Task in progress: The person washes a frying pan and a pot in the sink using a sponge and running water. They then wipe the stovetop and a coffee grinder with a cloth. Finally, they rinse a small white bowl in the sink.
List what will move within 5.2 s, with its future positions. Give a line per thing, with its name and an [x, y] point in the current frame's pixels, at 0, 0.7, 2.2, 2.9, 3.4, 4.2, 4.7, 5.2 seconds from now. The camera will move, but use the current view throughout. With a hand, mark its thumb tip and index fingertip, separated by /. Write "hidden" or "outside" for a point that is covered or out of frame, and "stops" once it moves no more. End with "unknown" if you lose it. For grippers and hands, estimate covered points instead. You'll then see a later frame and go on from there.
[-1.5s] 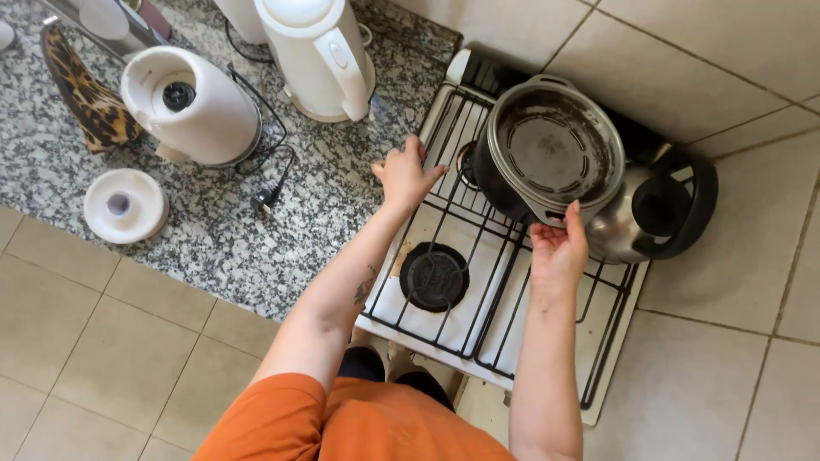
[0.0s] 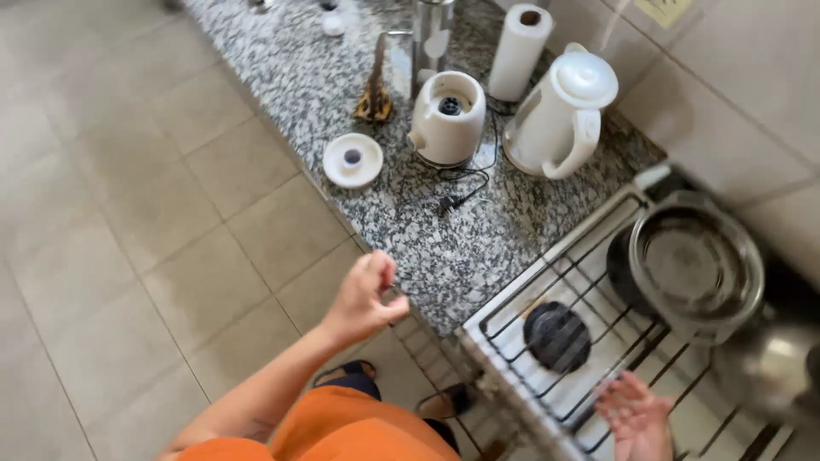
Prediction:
wire oven rack: hidden outside [505, 413] hidden hidden hidden hidden hidden
oven door: hidden [496, 404] [453, 456] outside [501, 420] hidden hidden hidden
black power cord with plug: [450, 204] [450, 204] [450, 204] [450, 204] [450, 204] [450, 204] [458, 201] [473, 180]
left hand: [401, 302]/[389, 289] [475, 398]/[475, 400] [376, 447]/[378, 443] [398, 440]/[401, 437] [464, 400]/[463, 397] [358, 342]/[350, 347] [346, 345]/[345, 347] [357, 254]/[363, 246]
right hand: [670, 408]/[621, 381] outside [511, 421]/[520, 416] outside outside [513, 342]/[510, 340] [475, 189]/[478, 192] [474, 182]/[476, 185]

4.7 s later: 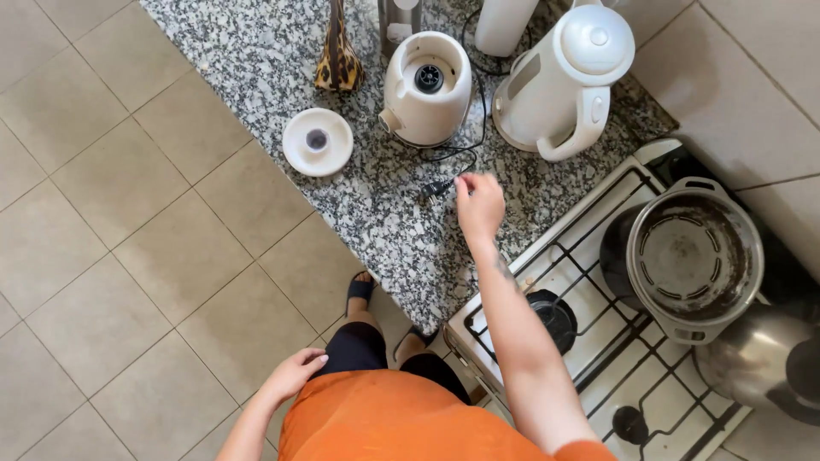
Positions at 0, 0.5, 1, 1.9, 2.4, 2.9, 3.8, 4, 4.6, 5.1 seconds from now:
white cutlery drawer: hidden [336, 245] [328, 238] [291, 287] [301, 272] hidden hidden hidden hidden hidden
black power cord with plug: [439, 188] [458, 160] [423, 203] [427, 196] stops
left hand: [324, 356]/[325, 352] [328, 252]/[335, 241] [295, 252]/[309, 239] [198, 298]/[210, 293] [228, 271]/[237, 269] [285, 233]/[293, 218] [78, 250]/[97, 258] [26, 205]/[43, 209] outside outside
right hand: [458, 181]/[461, 182] [457, 164]/[460, 167] [442, 192]/[445, 197] [313, 293]/[312, 295] [336, 305]/[339, 305] [367, 197]/[370, 196] outside/[3, 45] outside outside outside

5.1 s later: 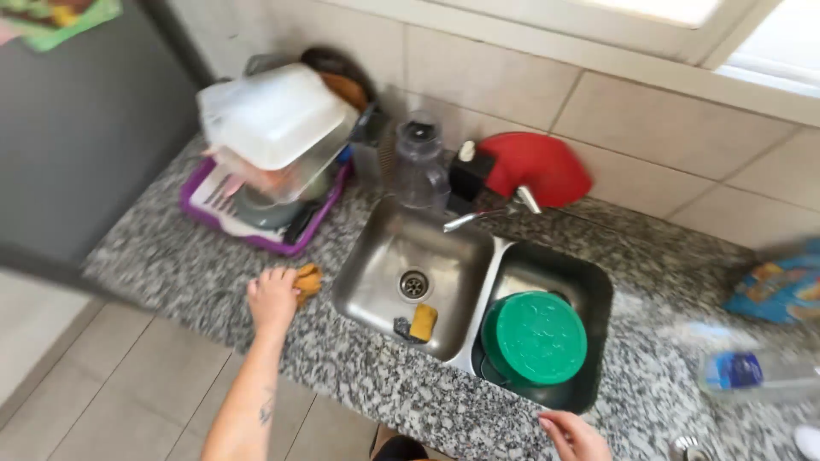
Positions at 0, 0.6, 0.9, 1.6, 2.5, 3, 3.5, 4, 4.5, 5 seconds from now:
orange cloth: [305, 282] [422, 259] [470, 306] outside outside outside outside outside outside outside
left hand: [298, 286]/[294, 272] [434, 285]/[419, 262] [469, 308]/[488, 316] outside outside outside outside outside outside outside
right hand: [542, 422]/[540, 412] [450, 280]/[464, 266] [477, 328]/[484, 328] outside outside outside outside outside outside outside

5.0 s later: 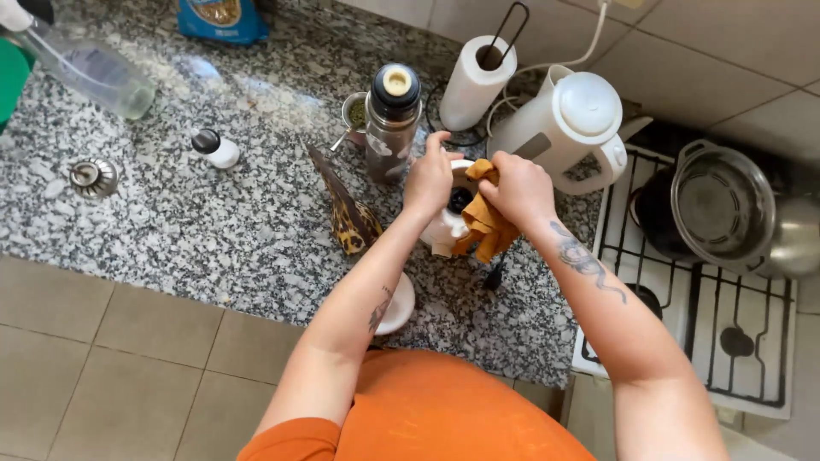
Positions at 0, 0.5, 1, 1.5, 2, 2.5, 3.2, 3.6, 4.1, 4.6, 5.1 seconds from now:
orange cloth: [486, 220] [482, 222] [493, 199] [485, 188] [477, 167] [471, 241] [462, 245] [483, 181] [485, 255] [445, 258] [489, 176]
white grinder base: [452, 215] [453, 216] [445, 212] [450, 214] [447, 214] [451, 215] [444, 217] [450, 218] [453, 213] [466, 205] [459, 222]
left hand: [443, 150]/[449, 136] [444, 155]/[452, 140] [440, 150]/[448, 143] [444, 151]/[451, 142] [446, 148]/[451, 144] [469, 156]/[452, 147] [454, 146]/[452, 145] [455, 145]/[454, 145] [456, 148]/[454, 148] [459, 151]/[460, 150] [471, 153]/[474, 149]
right hand: [481, 183]/[496, 172] [486, 185]/[484, 173] [449, 204]/[459, 195] [459, 229]/[462, 227] [460, 204]/[453, 196] [466, 201]/[469, 193] [457, 193]/[457, 187] [454, 209]/[451, 211] [461, 206]/[477, 209] [448, 210]/[447, 219] [489, 195]/[482, 177]

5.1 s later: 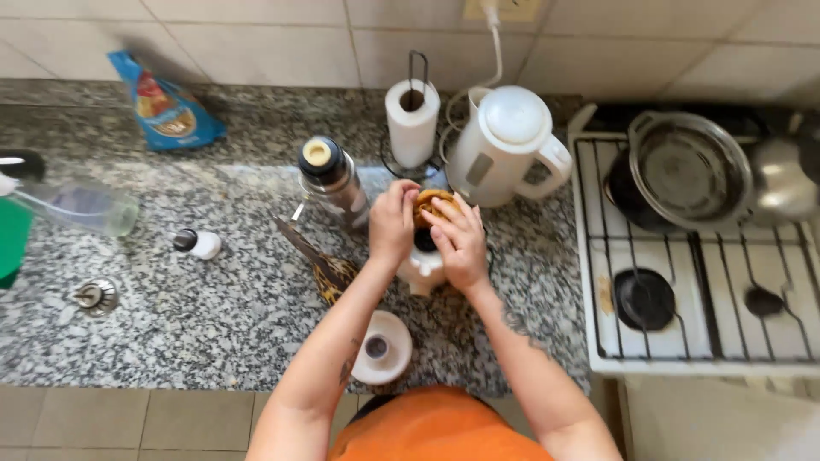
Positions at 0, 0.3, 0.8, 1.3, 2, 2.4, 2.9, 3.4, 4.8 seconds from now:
orange cloth: [434, 206] [450, 196] [446, 216] [447, 267] [447, 243] [477, 249] [439, 311] [484, 223] [491, 256]
white grinder base: [425, 254] [434, 240] [434, 245] [438, 239] [430, 252] [443, 242] [440, 243] [462, 247] [481, 235]
left hand: [411, 190]/[414, 185] [416, 185]/[404, 178] [437, 198]/[440, 194] [432, 196]/[436, 194] [414, 208]/[420, 206] [417, 205]/[423, 204] [436, 203]/[430, 195] [473, 218]/[466, 194] [482, 207]/[485, 194]
right hand: [439, 223]/[429, 208] [459, 188]/[443, 191] [463, 204]/[454, 194] [473, 241]/[481, 226] [462, 248]/[466, 222] [482, 243]/[481, 233] [468, 282]/[450, 283] [496, 210]/[494, 198] [495, 261]/[485, 261]

